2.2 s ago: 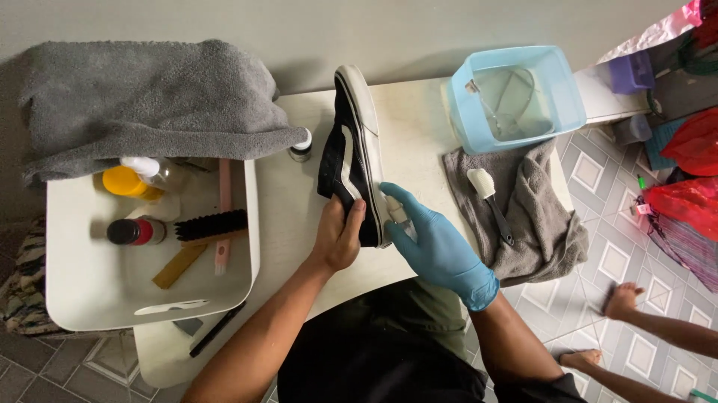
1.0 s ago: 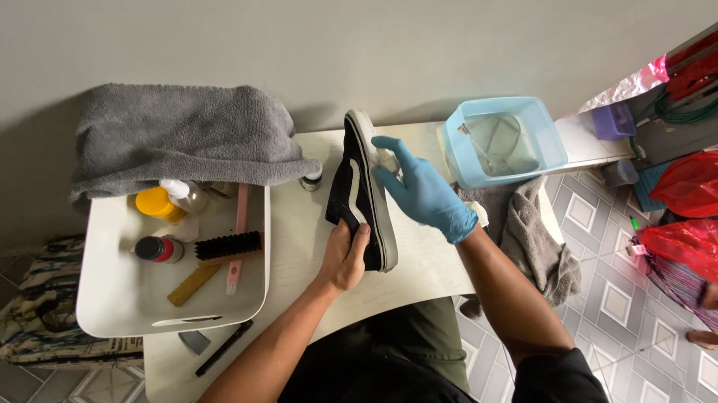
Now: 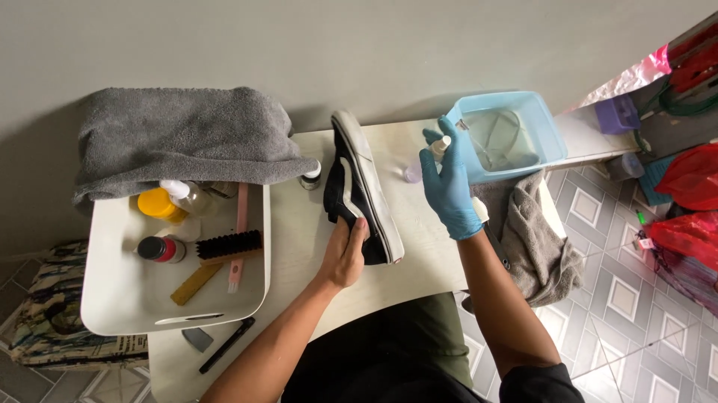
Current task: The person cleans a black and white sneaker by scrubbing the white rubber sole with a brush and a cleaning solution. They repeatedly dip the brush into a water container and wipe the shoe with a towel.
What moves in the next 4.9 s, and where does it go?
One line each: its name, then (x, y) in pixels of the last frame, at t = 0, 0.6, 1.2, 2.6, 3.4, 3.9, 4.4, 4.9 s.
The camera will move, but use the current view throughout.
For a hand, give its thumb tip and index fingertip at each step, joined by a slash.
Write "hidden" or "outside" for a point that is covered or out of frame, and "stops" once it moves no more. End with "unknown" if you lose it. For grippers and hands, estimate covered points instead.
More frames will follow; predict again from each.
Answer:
white-headed scrub brush with black handle: (485, 219) (482, 211) (485, 215) (394, 218) (409, 223) (420, 262) (411, 234) (392, 179)
left hand: (363, 218)/(372, 224) (377, 231)/(378, 231) (379, 231)/(380, 238) (383, 239)/(387, 226) (386, 244)/(385, 217) (388, 240)/(388, 217) (393, 242)/(393, 223) (397, 238)/(398, 220)
right hand: (419, 148)/(439, 119) (480, 200)/(485, 182) (485, 218)/(479, 198) (395, 233)/(398, 208) (409, 237)/(407, 211) (419, 280)/(422, 253) (407, 248)/(409, 225) (382, 191)/(381, 168)

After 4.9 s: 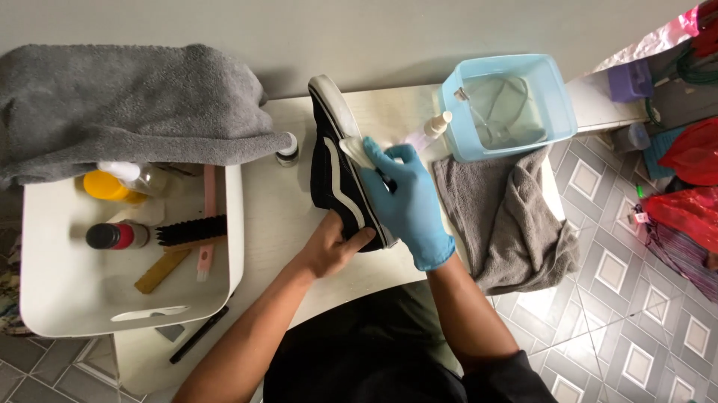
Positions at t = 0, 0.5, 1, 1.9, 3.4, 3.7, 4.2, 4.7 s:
white-headed scrub brush with black handle: (370, 166) (385, 204) (394, 220) (399, 201) (401, 242) (345, 106) (404, 248) (367, 159)
left hand: (381, 224)/(384, 203) (380, 228)/(380, 201) (375, 226)/(379, 204) (378, 232)/(376, 206) (381, 230)/(358, 237) (382, 226)/(378, 196) (377, 229)/(378, 207) (377, 227)/(378, 201)
right hand: (366, 170)/(366, 144) (383, 208)/(382, 185) (394, 225)/(391, 200) (394, 208)/(395, 181) (399, 252)/(400, 220) (343, 114)/(342, 83) (398, 254)/(400, 227) (369, 166)/(365, 136)

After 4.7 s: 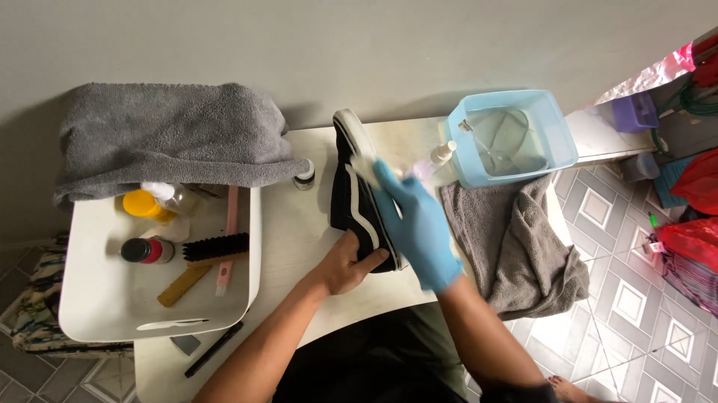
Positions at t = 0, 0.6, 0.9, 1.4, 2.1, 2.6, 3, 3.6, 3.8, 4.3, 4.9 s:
black and white sneaker: (359, 193) (360, 195) (368, 193) (371, 195) (370, 196) (371, 197) (369, 194) (364, 200) (371, 208) (359, 209) (377, 213)
white-headed scrub brush with black handle: (378, 185) (362, 141) (411, 240) (475, 224) stops
small brownish-grey towel: (516, 250) (516, 250) (516, 250) (516, 250) (519, 252) (557, 280) (488, 248) (489, 243) (489, 248) (494, 240) (485, 246)
left hand: (386, 249)/(388, 224) (391, 250)/(388, 219) (392, 251)/(394, 225) (396, 254)/(388, 218) (389, 253)/(393, 242) (383, 249)/(385, 219) (376, 260)/(387, 249) (374, 268)/(374, 280) (376, 269)/(379, 273) (374, 263)/(372, 268) (374, 261)/(370, 265)
right hand: (380, 192)/(377, 164) (368, 152)/(366, 127) (412, 249)/(413, 220) (529, 247)/(564, 224) (567, 277)/(566, 288) (690, 335)/(673, 322) (383, 287)/(377, 249) (384, 257)/(377, 212) (407, 303)/(391, 257) (378, 230)/(381, 182) (417, 309)/(408, 297)

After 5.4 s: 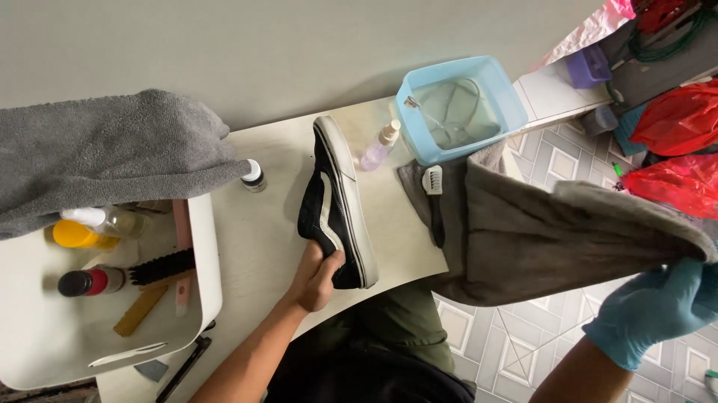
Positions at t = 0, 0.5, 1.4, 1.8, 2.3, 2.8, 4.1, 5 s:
black and white sneaker: (335, 205) (336, 205) (337, 204) (328, 219) (345, 264) (358, 251) (350, 267) (329, 261)
white-headed scrub brush with black handle: (433, 199) (433, 199) (439, 189) (446, 193) (446, 196) (448, 195) (457, 208) (395, 227)
small brownish-grey towel: (538, 235) (487, 217) (503, 213) stops
left hand: (343, 254)/(326, 266) (344, 256)/(346, 251) (343, 257)/(343, 249) (329, 259)/(320, 270) (307, 296)/(301, 298) (327, 273)/(322, 218) (339, 239)/(318, 263) (324, 232)/(302, 248)
right hand: (678, 262)/(690, 272) (517, 237)/(522, 220) (436, 207)/(447, 188) (436, 208)/(447, 186) (434, 210)/(452, 184) (432, 210)/(450, 182) (450, 216)/(459, 189) (388, 229)/(383, 201)

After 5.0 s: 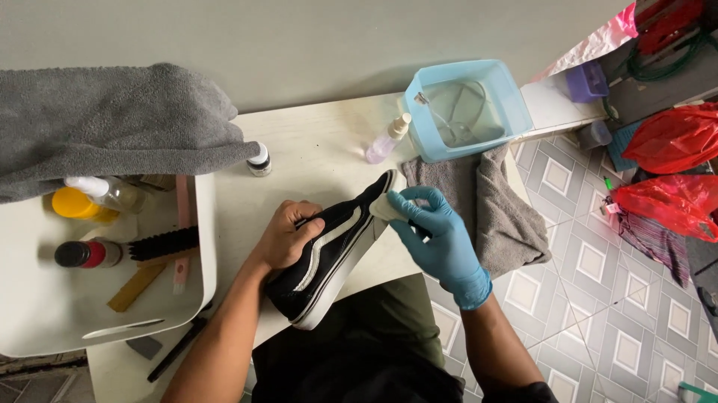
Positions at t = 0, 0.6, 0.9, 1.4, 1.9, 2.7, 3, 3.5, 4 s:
white-headed scrub brush with black handle: (403, 217) (391, 216) (387, 213) (392, 205) (408, 179) (386, 210) (379, 218) (407, 183) (407, 178)
right hand: (391, 222)/(388, 194) (383, 221)/(378, 195) (379, 219)/(370, 196) (388, 210)/(379, 193) (401, 184)/(403, 160) (380, 215)/(370, 192) (374, 224)/(366, 201) (398, 183)/(395, 161) (399, 184)/(395, 159)

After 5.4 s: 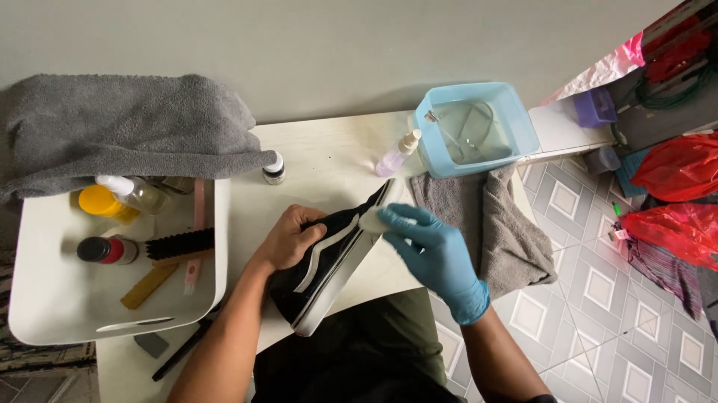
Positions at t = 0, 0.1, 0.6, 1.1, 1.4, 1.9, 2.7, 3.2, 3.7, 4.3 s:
small clear spray bottle: (397, 153) (397, 153) (397, 153) (396, 155) (429, 176) (401, 198) (421, 137) (385, 132) stops
white-headed scrub brush with black handle: (389, 227) (389, 228) (450, 210) (448, 208) (447, 207) (445, 205) hidden hidden (447, 203) (417, 181)
right hand: (385, 234)/(378, 215) (386, 235)/(380, 215) (438, 208)/(449, 188) (392, 153)/(401, 124) (428, 180)/(440, 129) (400, 221)/(388, 192) (417, 125)/(422, 89) (388, 128)/(404, 92) (441, 211)/(450, 186) (408, 184)/(411, 156)

